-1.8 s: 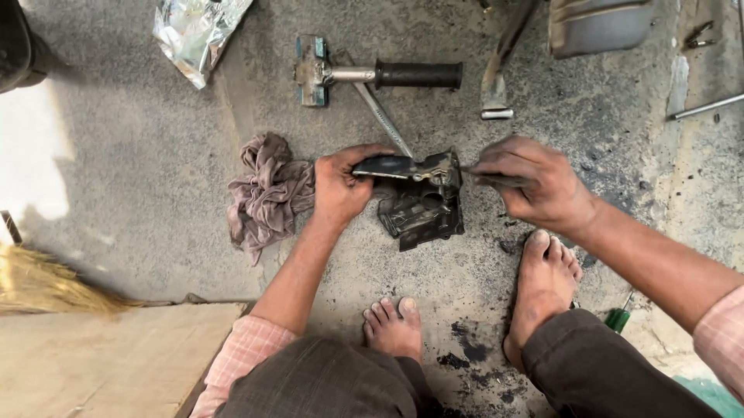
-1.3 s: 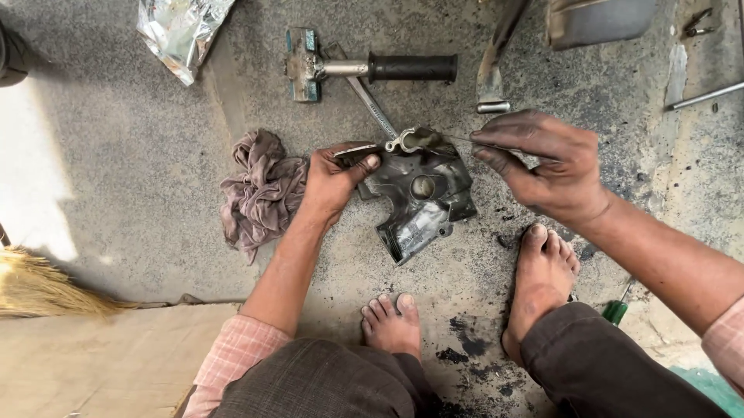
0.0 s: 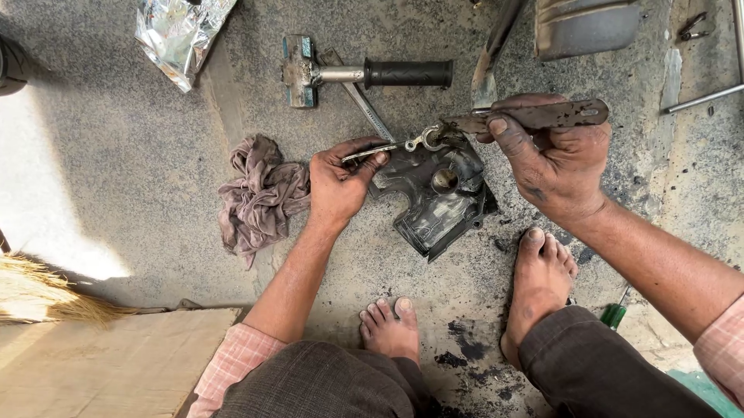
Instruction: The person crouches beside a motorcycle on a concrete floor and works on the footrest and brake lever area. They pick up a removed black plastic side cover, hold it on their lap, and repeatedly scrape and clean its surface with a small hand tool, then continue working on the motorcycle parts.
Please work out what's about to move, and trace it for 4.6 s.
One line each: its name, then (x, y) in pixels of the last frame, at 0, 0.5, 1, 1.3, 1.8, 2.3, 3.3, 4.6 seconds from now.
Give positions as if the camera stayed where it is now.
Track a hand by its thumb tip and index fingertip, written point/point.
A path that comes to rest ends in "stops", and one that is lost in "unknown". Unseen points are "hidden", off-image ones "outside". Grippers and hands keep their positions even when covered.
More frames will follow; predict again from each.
black engine side cover: (432, 188) (434, 186) (438, 178) (436, 174) (439, 175) (438, 155) (435, 158) (429, 163)
flat metal scraper blade: (527, 117) (527, 103) (524, 99) (501, 117) (530, 90) (523, 99) (513, 113) (497, 129)
left hand: (385, 158)/(382, 144) (383, 158)/(381, 144) (381, 151)/(379, 138) (381, 152)/(379, 139) (378, 149)/(374, 136) (373, 148)/(364, 135) stops
right hand: (495, 124)/(490, 119) (499, 113)/(490, 113) (495, 104)/(494, 104) (487, 113)/(480, 122) (508, 90)/(507, 92) (486, 96)/(488, 94) (482, 116)/(488, 108) (466, 127)/(477, 114)

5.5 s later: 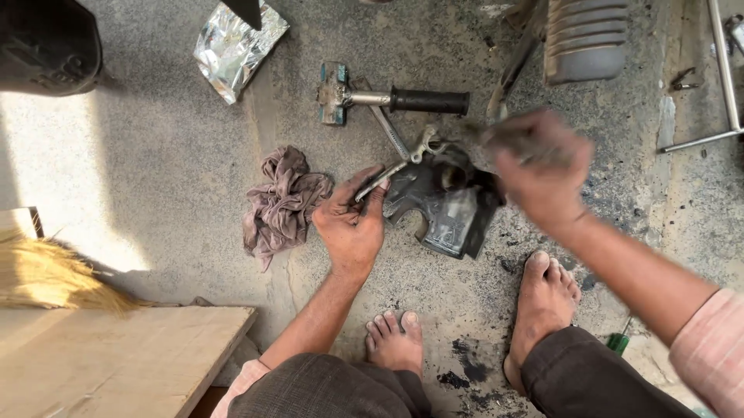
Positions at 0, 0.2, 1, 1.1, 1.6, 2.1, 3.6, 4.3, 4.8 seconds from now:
black engine side cover: (441, 193) (435, 187) (442, 193) (438, 186) (444, 184) (440, 178) (441, 205) (440, 214) (434, 221)
flat metal scraper blade: (521, 144) (531, 151) (558, 128) (548, 133) (517, 153) (526, 150) (524, 135) (533, 157) (534, 165)
left hand: (381, 183)/(374, 168) (379, 178)/(371, 164) (380, 181)/(373, 166) (379, 179)/(372, 165) (385, 179)/(377, 166) (377, 176)/(369, 163) (387, 184)/(383, 187) (388, 190)/(386, 183) (383, 192)/(381, 186)
right hand: (487, 142)/(499, 134) (495, 138)/(510, 138) (524, 119)/(534, 119) (520, 129)/(533, 127) (486, 142)/(498, 140) (499, 131)/(520, 133) (500, 154)/(498, 131) (507, 170)/(502, 155) (501, 176)/(501, 169)

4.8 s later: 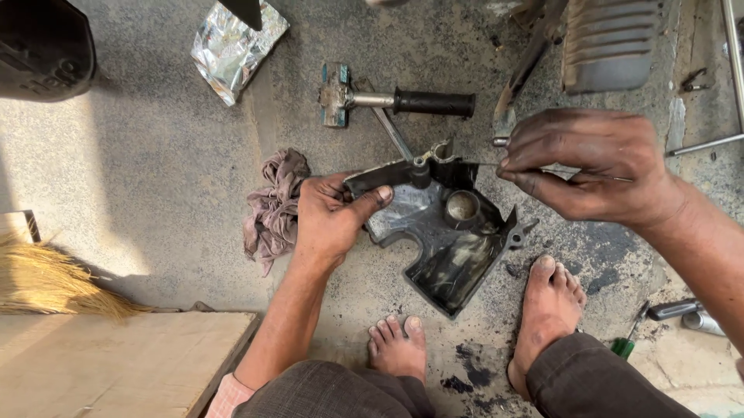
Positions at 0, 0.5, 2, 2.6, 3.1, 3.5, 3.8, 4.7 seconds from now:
black engine side cover: (439, 225) (442, 229) (441, 246) (439, 241) (442, 245) (441, 248) (445, 242) (446, 241)
flat metal scraper blade: (544, 171) (541, 192) (554, 192) (536, 191) (553, 170) (529, 198) (531, 184) (521, 179)
left hand: (388, 196)/(385, 189) (384, 195)/(383, 179) (369, 210)/(376, 192) (368, 207)/(373, 188) (369, 210)/(374, 192) (367, 211)/(374, 192) (367, 211)/(375, 190) (375, 226)/(401, 200)
right hand: (510, 182)/(510, 175) (511, 197)/(501, 186) (530, 209)/(524, 194) (519, 216)/(517, 208) (521, 196)/(518, 181) (515, 211)/(512, 206) (517, 206)/(516, 200) (513, 205)/(503, 188)

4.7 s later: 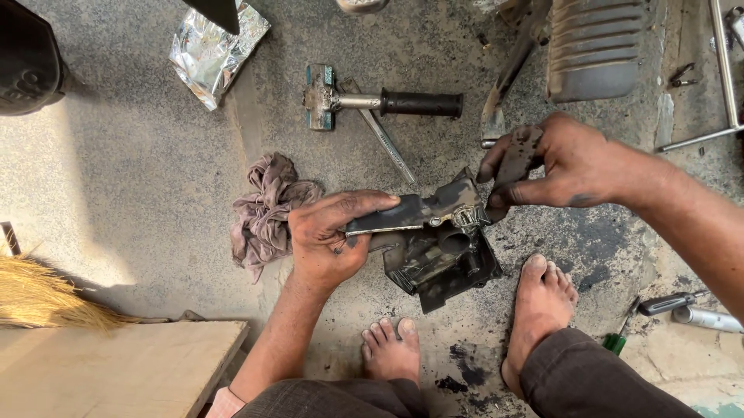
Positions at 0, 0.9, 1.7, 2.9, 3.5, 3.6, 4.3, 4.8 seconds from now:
black engine side cover: (437, 238) (426, 219) (423, 207) (376, 180) stops
flat metal scraper blade: (511, 172) (500, 174) (501, 162) (435, 210) (426, 206) (429, 206) (429, 206) (443, 190)
left hand: (363, 225)/(390, 198) (365, 218)/(389, 193) (368, 218)/(384, 185) (365, 146)/(389, 128) (365, 148)/(388, 128) (366, 148)/(387, 128) (368, 140)/(385, 122) (350, 145)/(364, 125)
right hand: (503, 198)/(493, 182) (496, 190)/(513, 193) (497, 179)/(508, 183) (466, 228)/(427, 206) (446, 230)/(413, 204) (450, 231)/(417, 202) (455, 231)/(421, 204) (463, 216)/(437, 196)

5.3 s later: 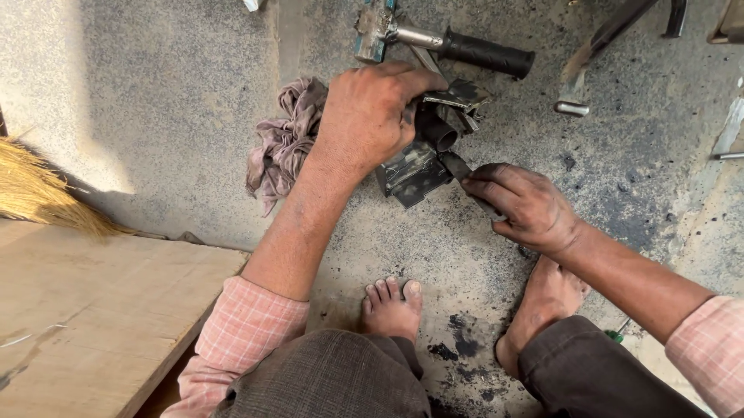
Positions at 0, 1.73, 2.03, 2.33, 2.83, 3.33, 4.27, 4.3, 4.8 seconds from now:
black engine side cover: (425, 139) (417, 143) (420, 154) (417, 153) (430, 163) stops
flat metal scraper blade: (474, 186) (719, 236) outside outside outside outside outside outside outside
left hand: (414, 100)/(440, 80) (388, 111)/(408, 86) (381, 125)/(404, 97) (375, 120)/(396, 98) (385, 133)/(408, 109) (385, 130)/(406, 107) (380, 128)/(398, 105) (381, 128)/(398, 105) (385, 136)/(406, 112)
right hand: (496, 220)/(467, 185) (738, 261)/(718, 225) outside outside outside outside outside outside outside

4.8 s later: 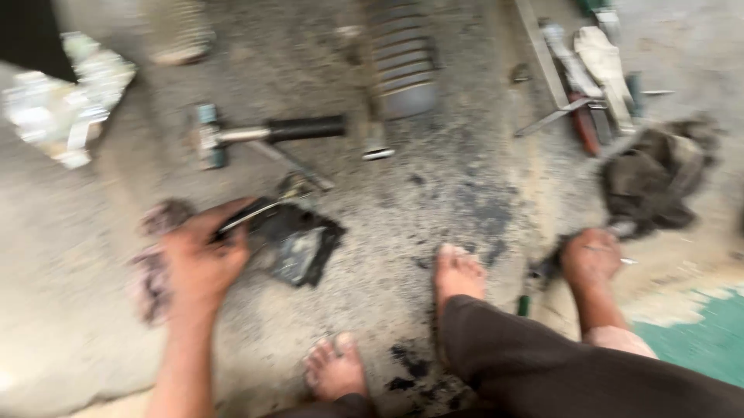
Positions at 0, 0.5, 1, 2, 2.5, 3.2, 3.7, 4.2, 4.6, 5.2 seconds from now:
black engine side cover: (286, 232) (287, 239) (280, 218) (275, 211) (269, 214) (255, 214) (256, 216) (254, 218) (263, 220) (264, 218)
flat metal scraper blade: (610, 233) (523, 220) (397, 200) (331, 221) (323, 218) (317, 212) (320, 201) (338, 215) (305, 225) (314, 251)
left hand: (236, 228)/(244, 202) (239, 232)/(248, 207) (251, 227)/(259, 187) (259, 187)/(265, 161) (256, 186)/(251, 162) (235, 185)/(236, 163) (226, 187)/(231, 168) (204, 200)/(210, 175) (220, 199)/(220, 179) (212, 205)/(211, 184)

